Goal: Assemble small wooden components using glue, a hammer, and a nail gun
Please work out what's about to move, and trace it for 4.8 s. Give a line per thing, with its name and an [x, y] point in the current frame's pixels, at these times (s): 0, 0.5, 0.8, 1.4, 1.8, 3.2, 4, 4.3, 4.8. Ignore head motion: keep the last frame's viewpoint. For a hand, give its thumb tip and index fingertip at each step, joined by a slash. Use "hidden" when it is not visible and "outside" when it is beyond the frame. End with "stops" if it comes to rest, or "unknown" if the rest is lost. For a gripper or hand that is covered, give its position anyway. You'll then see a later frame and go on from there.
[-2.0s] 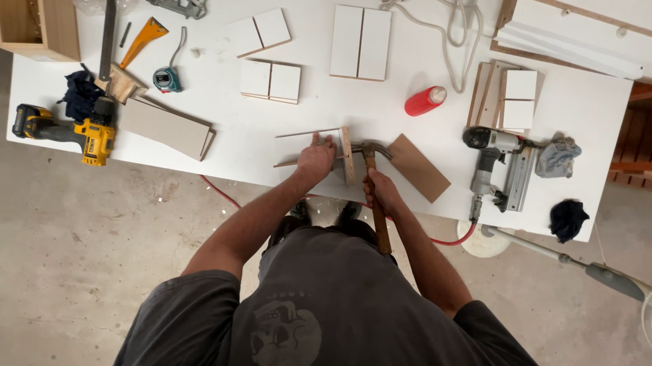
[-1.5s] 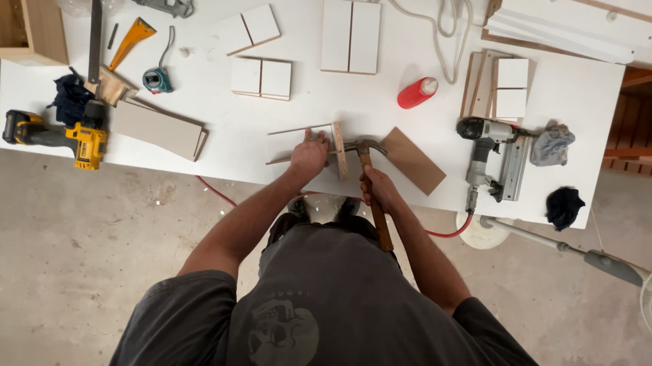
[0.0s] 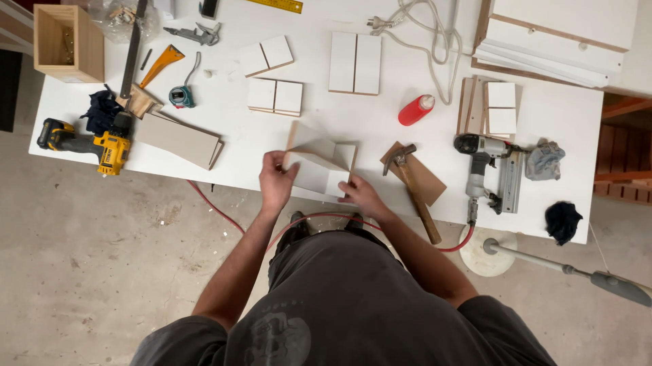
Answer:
white wooden divider assembly: [320, 163] [336, 163] [338, 167] [339, 164] [338, 165] [337, 162] [342, 162] [337, 162] [332, 166]
left hand: [298, 166]/[284, 154] [324, 163]/[326, 151] [324, 164]/[324, 161] [325, 162]/[324, 163] [326, 161]/[324, 162] [325, 161]/[325, 159] [352, 184]/[338, 138] [341, 179]/[335, 140] [294, 145]/[287, 127]
right hand: [339, 184]/[342, 184] [374, 171]/[374, 173] [329, 113]/[340, 120] [387, 139]/[392, 151] [409, 183]/[418, 180] [399, 187]/[406, 178] [407, 177]/[419, 168] [355, 146]/[359, 138] [389, 155]/[377, 153]

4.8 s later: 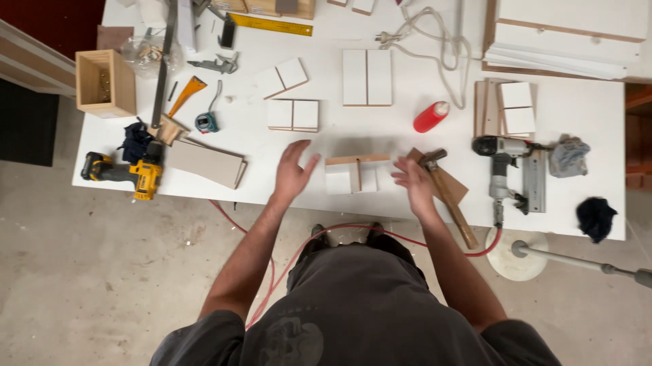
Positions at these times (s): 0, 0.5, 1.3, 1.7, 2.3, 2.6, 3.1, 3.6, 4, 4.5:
white grooved end panel: [280, 78] [283, 70] [298, 97] [293, 153] [359, 219] [363, 187] [362, 175] stops
left hand: [318, 158]/[310, 142] [280, 87]/[271, 68] [290, 118]/[312, 96] [299, 174]/[308, 156] [337, 208]/[335, 197] [338, 176]/[332, 170] [337, 159]/[330, 158] stops
right hand: [411, 162]/[399, 161] [408, 188]/[405, 189] [393, 127]/[387, 125] [352, 176]/[344, 165] [382, 213]/[389, 193] [385, 178]/[388, 167] [383, 159]/[384, 156] [384, 162]/[386, 158] [386, 157]/[387, 156] [386, 155]/[385, 157]

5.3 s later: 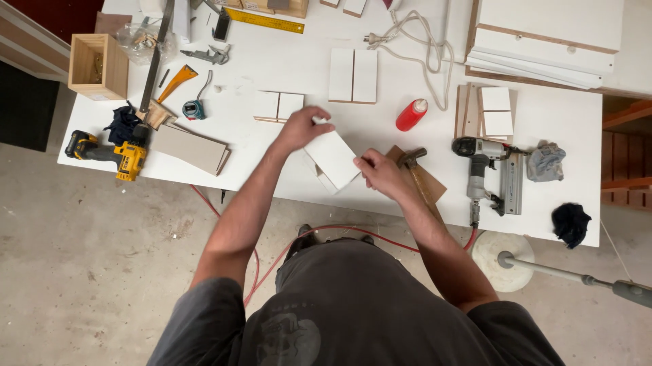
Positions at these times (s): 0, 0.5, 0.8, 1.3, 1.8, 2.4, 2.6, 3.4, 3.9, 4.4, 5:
white grooved end panel: [332, 159] [324, 151] [326, 152] [333, 149] [337, 144] [325, 146] stops
left hand: [333, 128]/[329, 117] [348, 129]/[332, 117] [355, 131]/[356, 111] [338, 196]/[298, 149] [311, 177]/[291, 131] [310, 148]/[288, 125] [311, 149]/[291, 127] [315, 155]/[298, 132] [322, 174]/[323, 133] stops
right hand: [357, 159]/[360, 166] [335, 168]/[338, 179] [337, 145]/[358, 127] [345, 140]/[355, 137] [364, 143]/[367, 148] [344, 150]/[352, 137] [344, 151]/[358, 126] [344, 158]/[357, 131] [345, 161]/[358, 133] [345, 160]/[353, 129] [351, 151]/[363, 129]

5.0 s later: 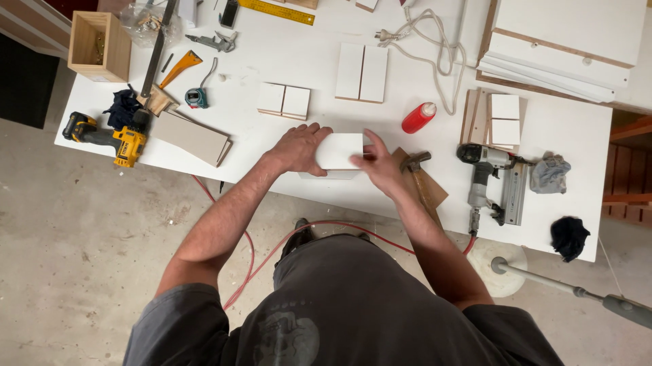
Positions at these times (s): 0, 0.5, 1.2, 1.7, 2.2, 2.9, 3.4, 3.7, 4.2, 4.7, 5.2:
wooden-handled claw hammer: [425, 194] [429, 188] [361, 184] [360, 183] [359, 187] [359, 180] [359, 177] [360, 181] [358, 182] [363, 181] [387, 191]
right hand: [356, 155]/[370, 133] [419, 184]/[429, 180] [350, 184]/[358, 176] [350, 184]/[357, 179] [349, 187]/[357, 179] [347, 185]/[355, 175] [349, 178]/[356, 170] [348, 185]/[355, 176] [349, 187]/[355, 178] [353, 186]/[361, 182] [373, 189]/[381, 189]

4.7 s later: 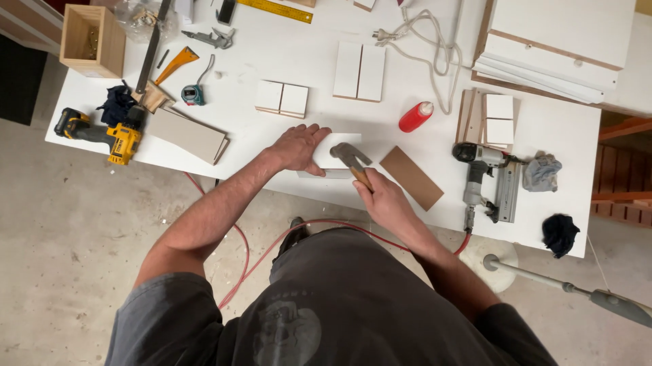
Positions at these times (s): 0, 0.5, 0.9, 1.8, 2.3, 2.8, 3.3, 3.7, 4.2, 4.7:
wooden-handled claw hammer: [366, 182] [389, 192] [410, 192] [398, 188] [396, 185] [399, 189] [428, 192] stops
white wooden divider assembly: [330, 173] [335, 165] [326, 138] [346, 144] [346, 143] [347, 142] [346, 158] [345, 161] [347, 157] [349, 156]
white grooved end panel: [329, 150] [331, 147] [331, 147] [317, 130] [316, 129] [317, 128] [312, 152] [312, 155] [315, 153] [316, 150]
left hand: [323, 178]/[329, 136] [335, 171]/[322, 131] [328, 174]/[325, 130] [381, 183]/[371, 145] [381, 183]/[369, 147] [381, 180]/[370, 147] [314, 148]/[314, 128] [318, 125]/[318, 130] stops
right hand: [355, 187]/[363, 183] [375, 190]/[382, 189] [395, 183]/[399, 189] [387, 184]/[394, 181] [387, 183]/[394, 179] [389, 187]/[395, 182] [420, 187]/[431, 179] [408, 170]/[418, 165] [384, 142]/[380, 156] [385, 141]/[381, 158]

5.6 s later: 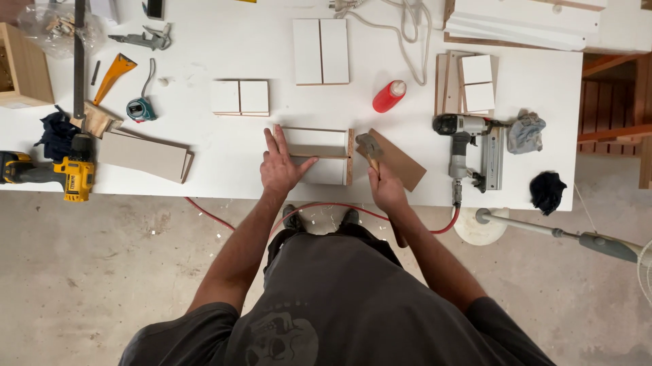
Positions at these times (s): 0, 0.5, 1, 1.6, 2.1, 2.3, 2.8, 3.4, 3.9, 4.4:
wooden-handled claw hammer: [381, 180] [373, 181] [372, 185] [403, 192] [376, 204] [380, 202] [385, 194] [405, 182] stops
left hand: [318, 160]/[276, 126] [315, 156]/[276, 126] [310, 152]/[275, 127] [309, 153]/[273, 128] [314, 158]/[272, 139] [314, 157]/[273, 139] [315, 159]/[273, 142] [313, 158]/[272, 142] [290, 174]/[274, 157] [291, 184]/[278, 170]
right hand: [365, 170]/[374, 174] [360, 174]/[368, 176] [361, 183]/[369, 183] [401, 175]/[394, 178] [376, 182]/[367, 195] [379, 178]/[371, 192] [377, 172]/[372, 189] [396, 173]/[408, 165] [379, 177]/[386, 162] [347, 176]/[355, 165]

